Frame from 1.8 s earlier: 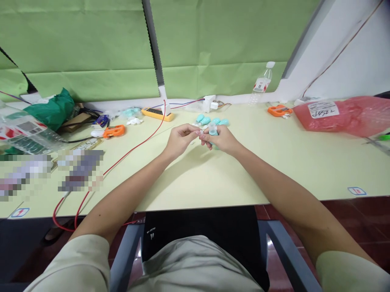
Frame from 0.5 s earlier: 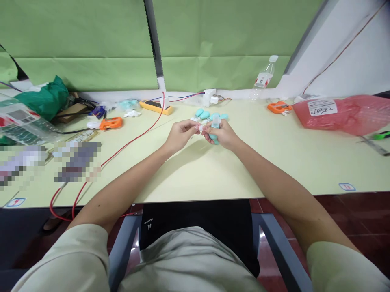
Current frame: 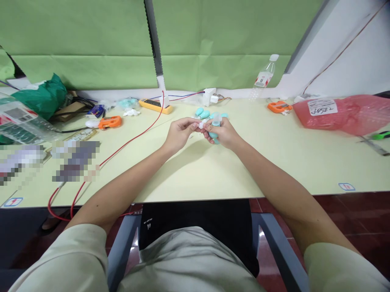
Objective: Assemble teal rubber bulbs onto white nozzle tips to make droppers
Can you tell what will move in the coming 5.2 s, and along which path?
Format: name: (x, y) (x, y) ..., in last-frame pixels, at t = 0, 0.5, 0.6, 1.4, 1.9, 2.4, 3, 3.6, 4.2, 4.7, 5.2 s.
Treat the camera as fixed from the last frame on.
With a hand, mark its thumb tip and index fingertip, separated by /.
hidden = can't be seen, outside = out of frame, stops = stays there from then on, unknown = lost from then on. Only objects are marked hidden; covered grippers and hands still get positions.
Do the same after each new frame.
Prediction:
teal rubber bulb: (214, 133) (215, 131) (215, 132) (232, 118) (228, 121) (227, 121) (226, 122) stops
small white plastic cap: (202, 125) (202, 122) (203, 123) (189, 135) stops
translucent white nozzle tip: (216, 120) (218, 118) (218, 118) (238, 108) (233, 112) (231, 112) (230, 112) stops
left hand: (200, 124)/(201, 123) (200, 124)/(201, 122) (200, 125)/(201, 123) (196, 126)/(198, 128) (197, 130)/(197, 134) (195, 132)/(197, 135) (194, 134)/(197, 133) (195, 133)/(200, 131) (196, 134)/(201, 131) (196, 134)/(201, 131) (202, 123)/(203, 121)
right hand: (202, 125)/(203, 132) (204, 122)/(205, 129) (205, 121)/(205, 129) (224, 105)/(226, 114) (219, 109)/(222, 118) (216, 111)/(220, 119) (215, 112)/(219, 120) (215, 113)/(219, 120) (214, 113)/(220, 120) (213, 114)/(219, 120) (213, 117)/(216, 121)

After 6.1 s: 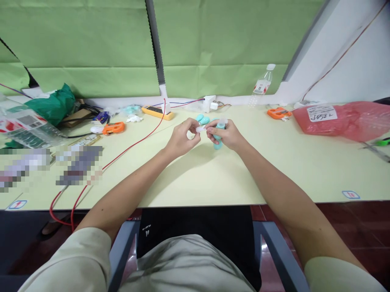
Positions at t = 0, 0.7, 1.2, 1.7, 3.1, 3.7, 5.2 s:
teal rubber bulb: (218, 135) (221, 131) (225, 128) (223, 128) (218, 132) (200, 139) (200, 145)
translucent white nozzle tip: (222, 123) (225, 120) (229, 118) (227, 119) (219, 121) (197, 132) (192, 144)
left hand: (198, 134)/(199, 129) (194, 128)/(194, 128) (182, 138)/(184, 135) (184, 142)/(186, 136) (184, 133)/(185, 129) (201, 131)/(195, 132) (192, 143)/(193, 143)
right hand: (207, 130)/(205, 130) (210, 121)/(212, 127) (216, 120)/(218, 126) (215, 122)/(218, 127) (206, 126)/(209, 127) (193, 145)/(197, 139) (200, 152)/(199, 150)

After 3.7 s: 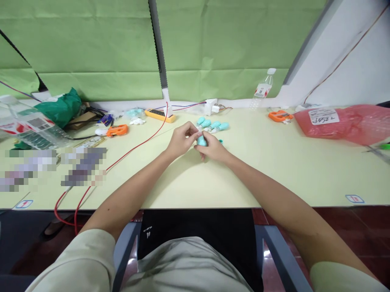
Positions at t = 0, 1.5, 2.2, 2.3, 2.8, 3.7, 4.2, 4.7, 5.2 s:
teal rubber bulb: (202, 141) (202, 148) (202, 149) (202, 148) (202, 146) (202, 147) (201, 148) (200, 148) (230, 117)
translucent white nozzle tip: (199, 135) (194, 147) (194, 146) (194, 145) (194, 145) (194, 146) (193, 147) (190, 145) (227, 108)
left hand: (202, 134)/(196, 135) (194, 145)/(195, 145) (193, 147)/(198, 145) (192, 147)/(197, 145) (191, 143)/(195, 143) (191, 144)/(194, 144) (190, 144)/(194, 148) (185, 140)/(186, 141) (190, 141)/(191, 143)
right hand: (195, 147)/(199, 142) (201, 154)/(201, 153) (199, 156)/(200, 153) (199, 155)/(199, 153) (200, 154)/(196, 151) (199, 154)/(197, 152) (199, 155)/(197, 153) (198, 155)/(197, 153) (222, 123)/(221, 118)

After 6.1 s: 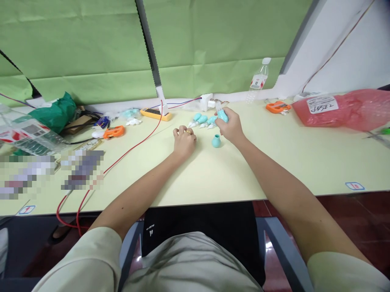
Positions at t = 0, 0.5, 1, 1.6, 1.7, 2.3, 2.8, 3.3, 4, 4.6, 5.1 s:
teal rubber bulb: (223, 116) (219, 118) (218, 120) (205, 134) (204, 132) (201, 132) (205, 127) (217, 118) (215, 120) stops
translucent white nozzle tip: (218, 107) (214, 110) (213, 113) (196, 129) (194, 128) (190, 130) (180, 127) (183, 141) stops
left hand: (193, 139)/(197, 144) (192, 140)/(196, 143) (194, 140)/(196, 143) (200, 131)/(197, 126) (199, 130)/(197, 128) (195, 127)/(194, 128) (180, 118)/(180, 124) (175, 130)/(175, 127) (177, 132)/(180, 128) (178, 137)/(184, 132) (179, 137)/(183, 131)
right hand: (217, 121)/(216, 117) (215, 124)/(213, 120) (213, 125)/(213, 122) (201, 138)/(192, 128) (202, 137)/(193, 128) (201, 134)/(192, 132) (206, 129)/(197, 128) (211, 122)/(213, 117) (210, 125)/(212, 120) stops

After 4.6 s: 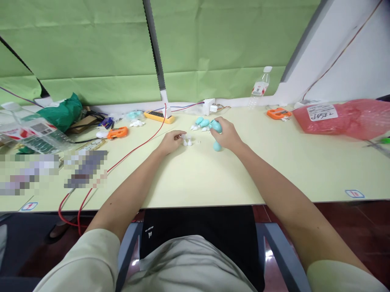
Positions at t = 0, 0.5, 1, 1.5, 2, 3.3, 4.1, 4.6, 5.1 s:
teal rubber bulb: (216, 126) (216, 125) (226, 121) (226, 143) stops
teal rubber bulb: (222, 124) (222, 124) (222, 124) (222, 124) (222, 124) (242, 116) (216, 140) stops
left hand: (181, 140)/(186, 134) (182, 139)/(186, 133) (175, 137)/(178, 132) (176, 138)/(179, 133) (177, 138)/(179, 134) (185, 133)/(185, 126) (203, 143)/(203, 144) (205, 144)/(204, 142) (206, 143)/(206, 143)
right hand: (212, 130)/(213, 126) (212, 130)/(213, 125) (222, 130)/(220, 125) (229, 148)/(222, 143) (228, 150)/(220, 143) (242, 114)/(238, 116) (213, 144)/(212, 146) (214, 147)/(207, 143) (216, 142)/(206, 142)

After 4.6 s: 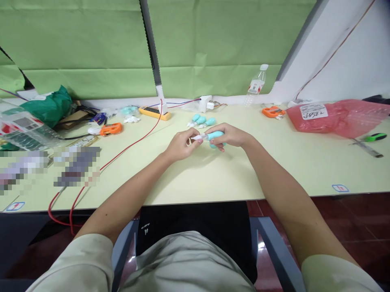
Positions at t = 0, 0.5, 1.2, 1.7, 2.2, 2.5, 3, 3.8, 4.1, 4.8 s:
teal rubber bulb: (215, 135) (212, 136) (212, 139) (219, 129) (231, 122) (230, 123) stops
translucent white nozzle tip: (200, 137) (201, 139) (201, 144) (205, 131) (221, 117) (220, 118) stops
left hand: (202, 141)/(201, 139) (203, 140)/(202, 141) (199, 139)/(202, 142) (194, 131)/(193, 132) (195, 134)/(195, 135) (194, 132)/(195, 134) (200, 138)/(201, 141) (197, 140)/(200, 144) (199, 139)/(200, 143) (195, 140)/(201, 141)
right hand: (210, 144)/(203, 140) (213, 139)/(202, 139) (213, 144)/(205, 145) (217, 134)/(209, 131) (228, 126)/(224, 121) (227, 127)/(223, 122) stops

